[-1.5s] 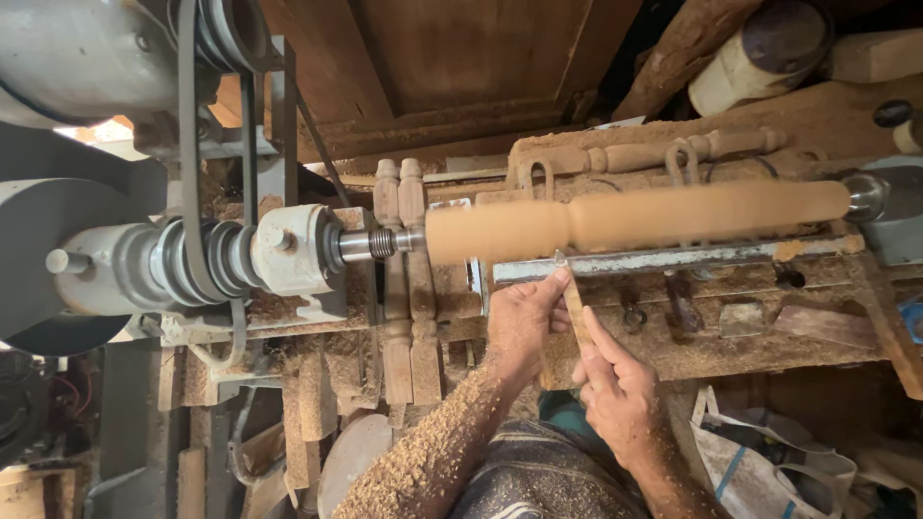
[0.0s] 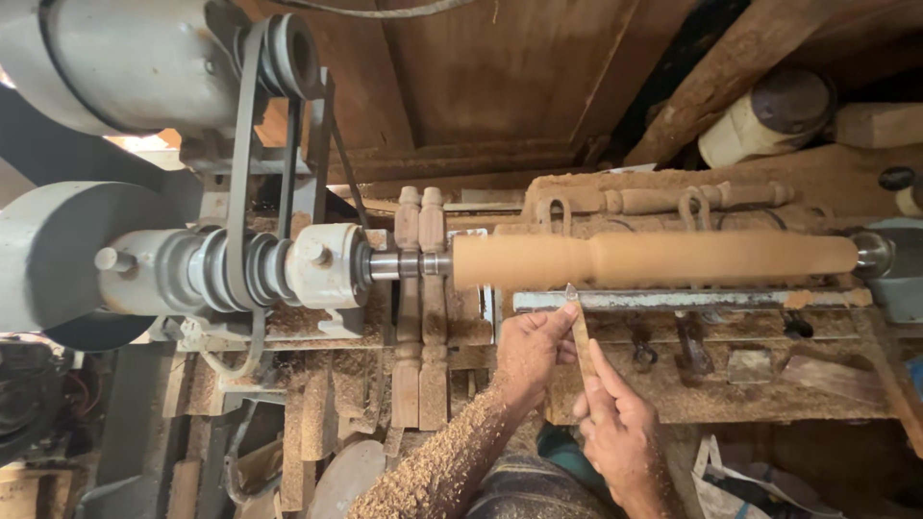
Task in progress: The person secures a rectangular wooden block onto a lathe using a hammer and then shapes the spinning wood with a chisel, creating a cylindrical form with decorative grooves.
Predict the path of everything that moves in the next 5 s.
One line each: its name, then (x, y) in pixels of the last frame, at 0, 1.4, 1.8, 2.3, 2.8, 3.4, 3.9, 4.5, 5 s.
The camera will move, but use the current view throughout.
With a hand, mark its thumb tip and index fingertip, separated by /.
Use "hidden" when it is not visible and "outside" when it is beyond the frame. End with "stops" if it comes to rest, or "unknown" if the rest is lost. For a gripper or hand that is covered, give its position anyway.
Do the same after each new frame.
left hand: (570, 308)/(578, 329) (569, 311)/(576, 335) (557, 316)/(569, 338) (563, 311)/(573, 333) (553, 317)/(565, 336) (558, 308)/(566, 333) (553, 315)/(562, 335) stops

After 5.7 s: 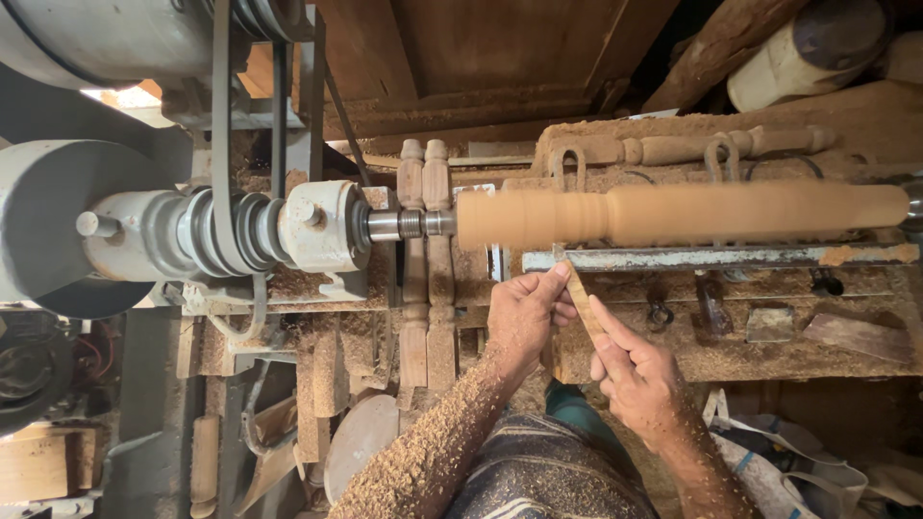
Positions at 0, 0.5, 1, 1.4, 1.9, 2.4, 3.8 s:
right hand: (599, 343)/(596, 303) (581, 348)/(584, 308) (599, 344)/(594, 302) (599, 341)/(594, 301) (587, 349)/(587, 309) (604, 342)/(598, 299) (604, 341)/(595, 300)

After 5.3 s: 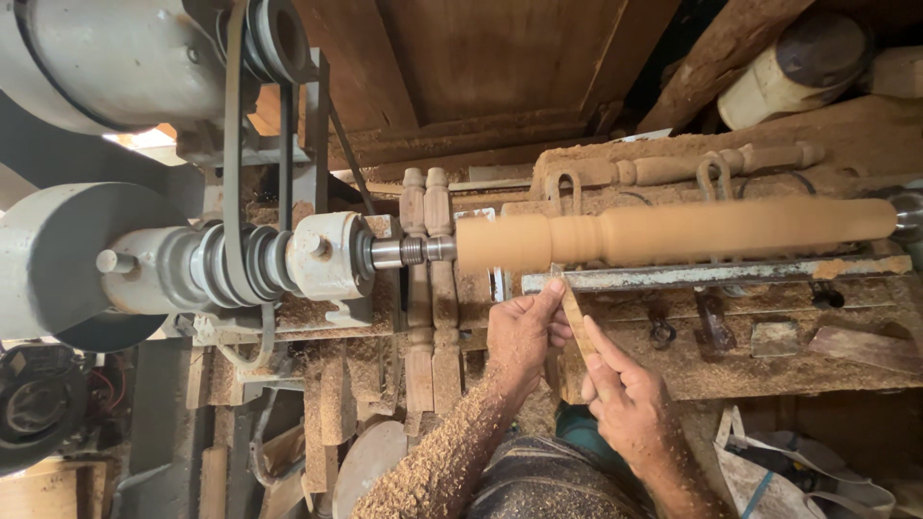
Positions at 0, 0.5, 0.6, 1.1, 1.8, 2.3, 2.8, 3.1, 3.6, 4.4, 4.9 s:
flat metal turning chisel: (577, 321) (580, 323) (582, 323) (586, 319) (589, 321) (585, 320) (589, 321) (597, 322) (586, 321) stops
left hand: (556, 284)/(567, 313) (562, 281)/(573, 309) (562, 282)/(574, 309) (558, 282)/(569, 310) (574, 279)/(585, 310) (560, 279)/(575, 306) (570, 280)/(582, 310) (584, 282)/(594, 312) (564, 281)/(578, 312) (555, 280)/(573, 308) (555, 282)/(571, 309)
right hand: (592, 362)/(587, 325) (591, 364)/(591, 325) (597, 364)/(594, 324) (607, 355)/(597, 315) (595, 364)/(597, 325) (602, 358)/(597, 318) (602, 364)/(599, 325) (603, 366)/(606, 328) (599, 364)/(597, 324) stops

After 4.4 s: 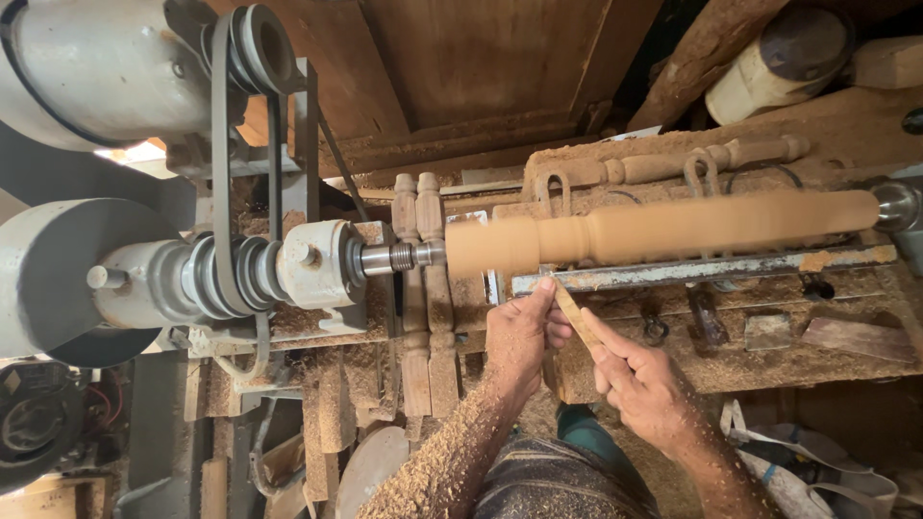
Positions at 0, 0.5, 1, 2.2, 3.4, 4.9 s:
flat metal turning chisel: (578, 320) (575, 321) (590, 318) (619, 327) (619, 334) (596, 324)
left hand: (545, 283)/(564, 310) (546, 285)/(563, 311) (576, 281)/(587, 312) (606, 291)/(616, 318) (602, 295)/(620, 302) (576, 291)/(591, 314)
right hand: (595, 356)/(587, 314) (592, 359)/(586, 318) (597, 363)/(598, 326) (627, 369)/(627, 330) (632, 378)/(626, 333) (612, 367)/(608, 331)

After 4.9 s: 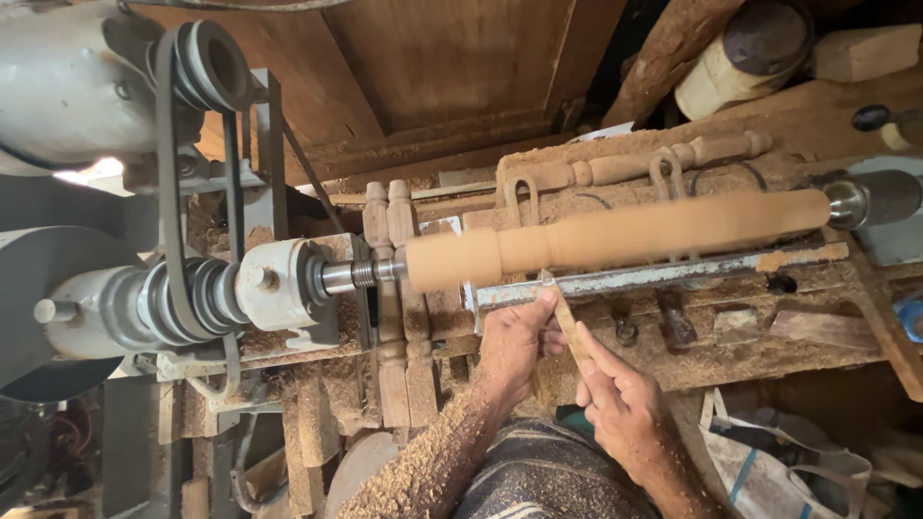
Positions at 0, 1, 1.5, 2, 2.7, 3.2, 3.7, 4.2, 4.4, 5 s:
flat metal turning chisel: (568, 326) (549, 330) (566, 330) (564, 328) (547, 332) (595, 330) (595, 326) (588, 328) stops
left hand: (547, 294)/(563, 316) (526, 298)/(543, 319) (546, 294)/(560, 319) (543, 295)/(556, 318) (522, 299)/(539, 316) (580, 298)/(592, 322) (575, 293)/(589, 315) (566, 296)/(580, 317) (575, 294)/(586, 319) (562, 294)/(578, 316)
right hand: (585, 369)/(580, 333) (568, 369)/(562, 330) (576, 371)/(575, 335) (575, 368)/(573, 334) (568, 368)/(560, 327) (603, 380)/(605, 338) (608, 366)/(605, 330) (604, 370)/(598, 329) (598, 374)/(599, 335) (606, 364)/(597, 324)

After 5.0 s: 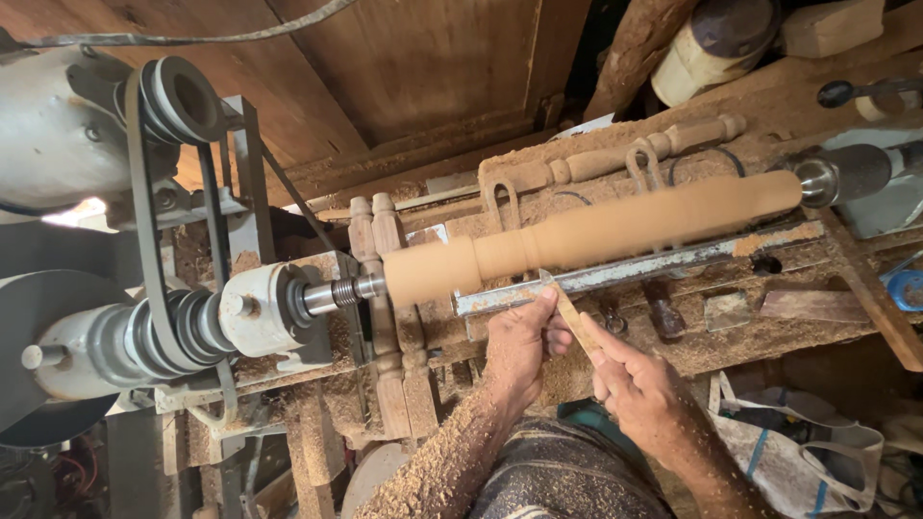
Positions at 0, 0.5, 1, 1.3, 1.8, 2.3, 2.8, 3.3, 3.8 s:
left hand: (547, 293)/(565, 313) (551, 294)/(566, 313) (547, 294)/(565, 313) (542, 295)/(562, 314) (568, 299)/(580, 321) (564, 292)/(582, 311) (563, 293)/(580, 312) (560, 293)/(576, 313) (553, 295)/(571, 313)
right hand: (596, 359)/(585, 319) (593, 366)/(587, 326) (594, 364)/(584, 322) (598, 360)/(582, 318) (599, 380)/(596, 336) (607, 363)/(599, 324) (602, 362)/(598, 327) (595, 366)/(592, 325) (596, 363)/(586, 323)

